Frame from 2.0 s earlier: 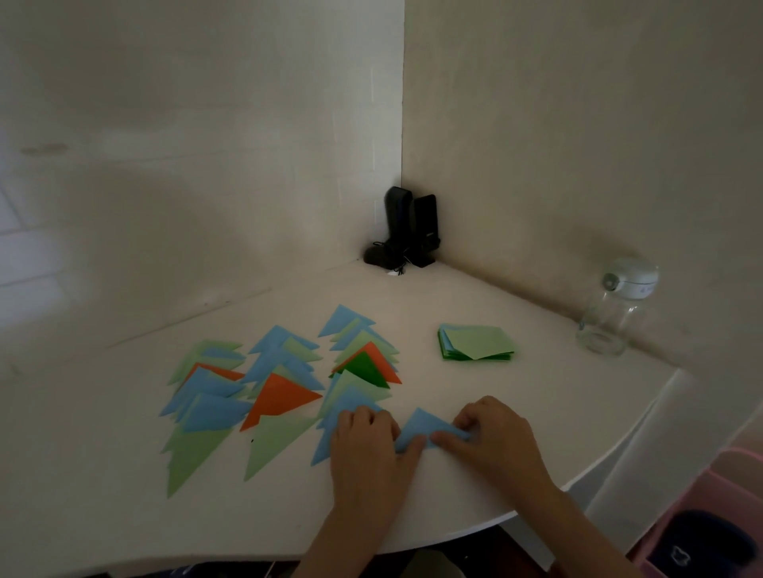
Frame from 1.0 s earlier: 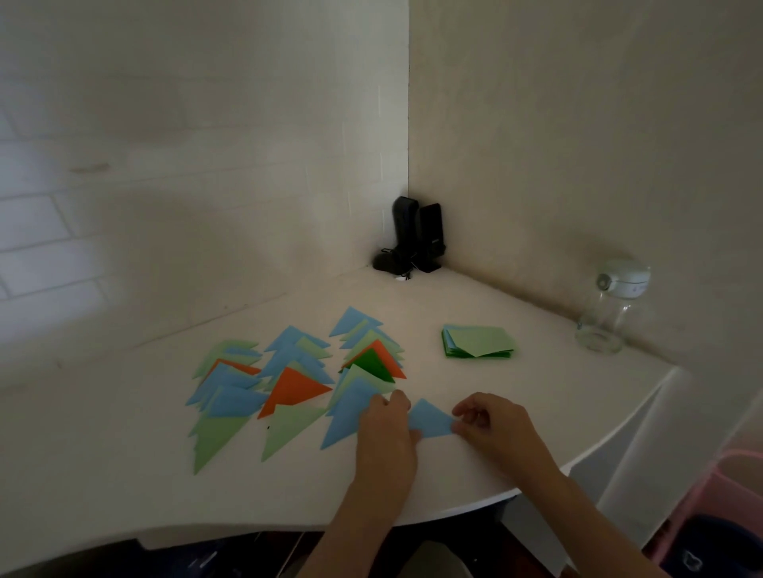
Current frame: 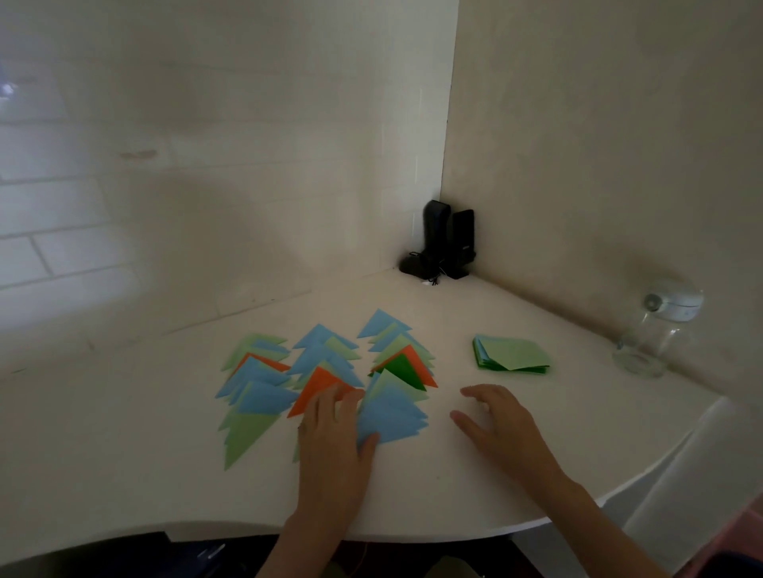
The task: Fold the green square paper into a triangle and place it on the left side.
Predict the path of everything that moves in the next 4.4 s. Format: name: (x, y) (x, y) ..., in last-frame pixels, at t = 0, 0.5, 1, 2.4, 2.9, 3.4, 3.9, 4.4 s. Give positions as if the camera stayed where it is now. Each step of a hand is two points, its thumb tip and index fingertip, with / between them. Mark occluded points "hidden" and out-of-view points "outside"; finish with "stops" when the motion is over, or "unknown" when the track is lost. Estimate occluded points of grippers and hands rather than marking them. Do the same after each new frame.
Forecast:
large blue paper triangle: (389, 421) (388, 426) (349, 422) (324, 423) (290, 417) stops
pile of colored paper triangles: (321, 375) (320, 377) (299, 384) (284, 383) (271, 384) stops
light green paper sheet: (514, 353) (514, 353) (514, 353) (514, 353) (514, 353) (514, 353) (510, 347) (489, 372)
left hand: (374, 435)/(363, 396) (369, 432)/(367, 403) (324, 420)/(324, 401) (299, 425)/(294, 380) (233, 443)/(253, 394) (339, 388)/(334, 368) (447, 402)/(442, 387) (452, 404)/(453, 367)
right hand: (456, 413)/(461, 391) (409, 363)/(400, 342) (376, 373)/(361, 348) (350, 343)/(358, 315) (300, 418)/(323, 358) (412, 362)/(413, 337) (498, 369)/(506, 351) (481, 382)/(483, 381)

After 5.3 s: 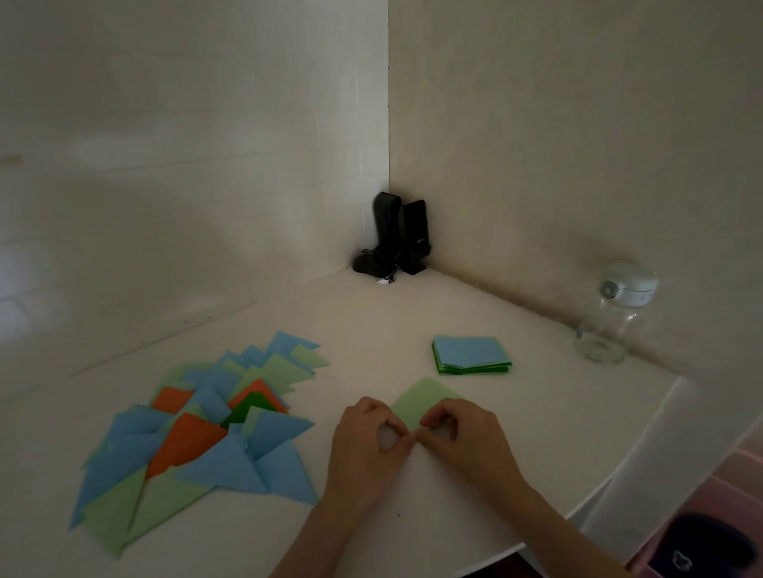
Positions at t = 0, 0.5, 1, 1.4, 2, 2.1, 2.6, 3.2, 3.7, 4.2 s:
light green paper sheet: (423, 404) (420, 410) (410, 419) (402, 421) (400, 417) (399, 418) (399, 423) (404, 431) (390, 432) (387, 424)
left hand: (421, 434)/(405, 435) (389, 440)/(402, 421) (385, 432)/(397, 428) (385, 439)/(393, 442) (399, 429)/(388, 416) (397, 430)/(388, 415) (366, 432)/(386, 434) (403, 452)/(387, 448) (380, 444)/(373, 447) (391, 431)/(366, 441)
right hand: (414, 433)/(424, 426) (424, 423)/(424, 421) (416, 430)/(423, 434) (412, 459)/(416, 449) (399, 436)/(425, 444) (400, 436)/(426, 442) (435, 434)/(425, 408) (424, 421)/(411, 416) (412, 436)/(419, 439) (395, 426)/(421, 431)

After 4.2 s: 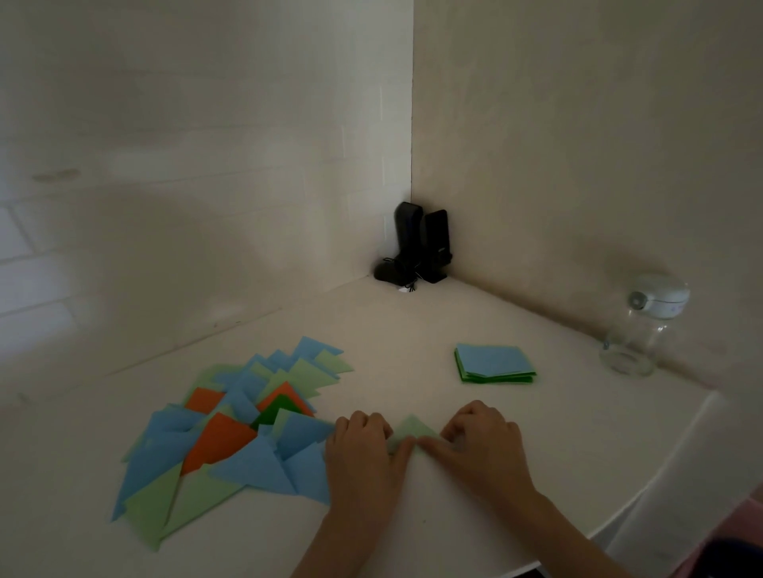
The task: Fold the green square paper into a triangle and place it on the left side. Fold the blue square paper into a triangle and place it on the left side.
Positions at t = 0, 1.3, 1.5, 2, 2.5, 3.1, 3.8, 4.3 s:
light green paper sheet: (412, 430) (405, 408) (382, 365) (388, 350) stops
blue paper sheet: (495, 360) (495, 360) (495, 360) (495, 350) (488, 358) (446, 414) (440, 407) (440, 415)
left hand: (415, 438)/(391, 446) (384, 403)/(387, 399) (367, 365)/(365, 360) (372, 350)/(365, 340) (415, 408)/(419, 393) (427, 433)/(423, 433) (430, 428)/(424, 422) (398, 434)/(417, 417)
right hand: (419, 432)/(445, 438) (453, 417)/(462, 408) (477, 385)/(484, 365) (476, 362)/(476, 359) (477, 367)/(483, 365) (434, 437)/(441, 438) (432, 429)/(450, 423) (450, 422)/(449, 422)

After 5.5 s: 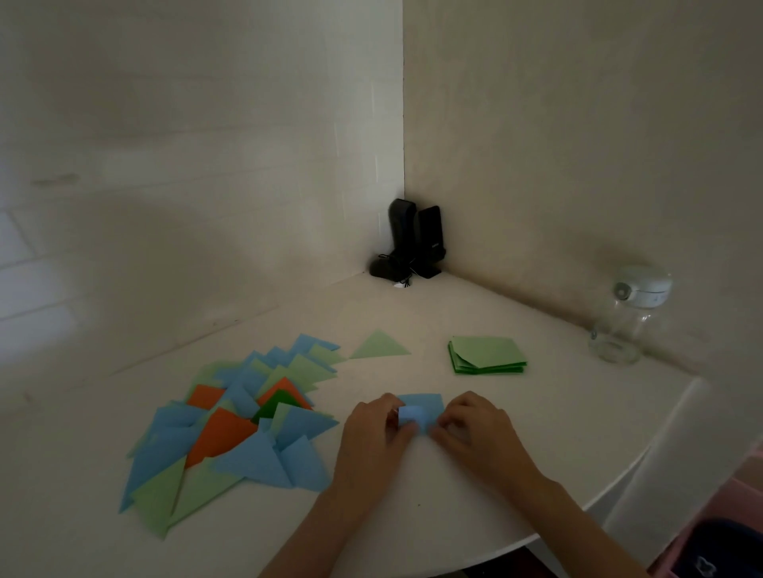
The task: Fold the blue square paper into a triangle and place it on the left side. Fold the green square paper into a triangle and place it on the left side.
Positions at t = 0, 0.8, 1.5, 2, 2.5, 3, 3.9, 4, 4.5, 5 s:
blue paper sheet: (418, 411) (421, 413) (425, 421) (410, 417) (400, 408) (402, 414) (406, 411) (399, 397) (379, 353) (380, 353)
light green paper sheet: (488, 352) (488, 352) (488, 352) (488, 352) (488, 352) (488, 352) (488, 352) (488, 352) (482, 336) (483, 338)
left hand: (416, 421)/(406, 412) (401, 423)/(407, 413) (439, 453)/(416, 436) (394, 438)/(402, 431) (398, 407)/(392, 393) (381, 421)/(384, 397) (393, 406)/(397, 396) (380, 393)/(385, 385) (363, 349)/(368, 346) (377, 358)/(375, 345)
right hand: (431, 427)/(436, 427) (441, 428)/(443, 406) (440, 427)/(433, 418) (431, 418)/(430, 412) (410, 410)/(427, 414) (418, 412)/(429, 403) (428, 412)/(434, 404) (441, 391)/(449, 383) (466, 357)/(467, 353) (468, 355)/(474, 359)

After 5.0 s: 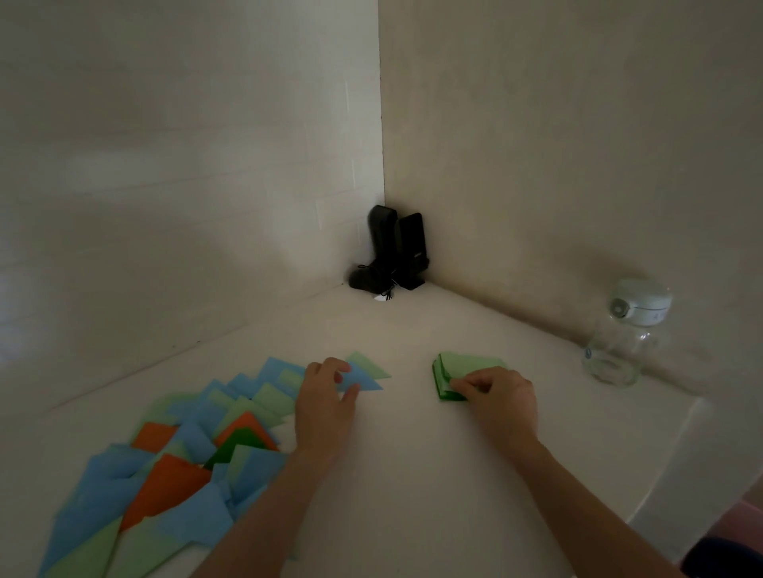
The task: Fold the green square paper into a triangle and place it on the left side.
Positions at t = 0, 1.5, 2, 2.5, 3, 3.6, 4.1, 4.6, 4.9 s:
light green paper sheet: (470, 366) (404, 439) (401, 440) (400, 442) (394, 456) (393, 448) (393, 450) (400, 474) (392, 481)
left hand: (354, 384)/(350, 370) (392, 455)/(387, 461) (386, 457)/(384, 457) (362, 462)/(370, 459) (372, 468)/(384, 464) (384, 467)/(377, 447) (387, 461)/(375, 437) (350, 463)/(373, 448) (356, 460)/(378, 450)
right hand: (454, 379)/(461, 383) (398, 461)/(416, 467) (401, 461)/(413, 447) (391, 463)/(406, 457) (403, 471)/(410, 468) (401, 470)/(414, 476) (397, 476)/(414, 456) (454, 467)/(418, 432) (419, 467)/(398, 454)

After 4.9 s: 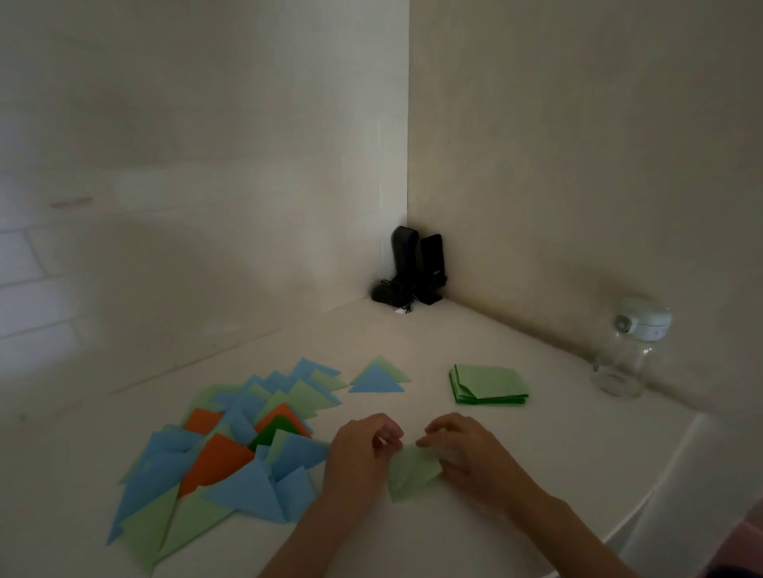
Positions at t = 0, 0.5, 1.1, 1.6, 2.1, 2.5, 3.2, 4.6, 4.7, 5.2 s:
light green paper sheet: (412, 471) (409, 452) (404, 443) (405, 452) (412, 453) (408, 449) (380, 391) stops
light green paper sheet: (491, 381) (491, 381) (491, 381) (491, 381) (491, 381) (491, 381) (484, 375) (473, 385) (456, 407) (429, 429)
left hand: (380, 451)/(401, 442) (421, 480)/(407, 462) (407, 448)/(382, 466) (388, 442)/(376, 443) (397, 442)/(390, 444) (389, 442)/(395, 432) (364, 388)/(366, 381) (401, 432)/(407, 425) (405, 432)/(408, 412) (409, 464)/(416, 452)
right hand: (437, 458)/(418, 448) (427, 456)/(433, 466) (412, 443)/(432, 454) (419, 452)/(434, 445) (431, 458)/(437, 452) (433, 454)/(442, 449) (477, 394)/(477, 390) (465, 396)/(474, 396) (442, 416)/(454, 416) (423, 455)/(429, 459)

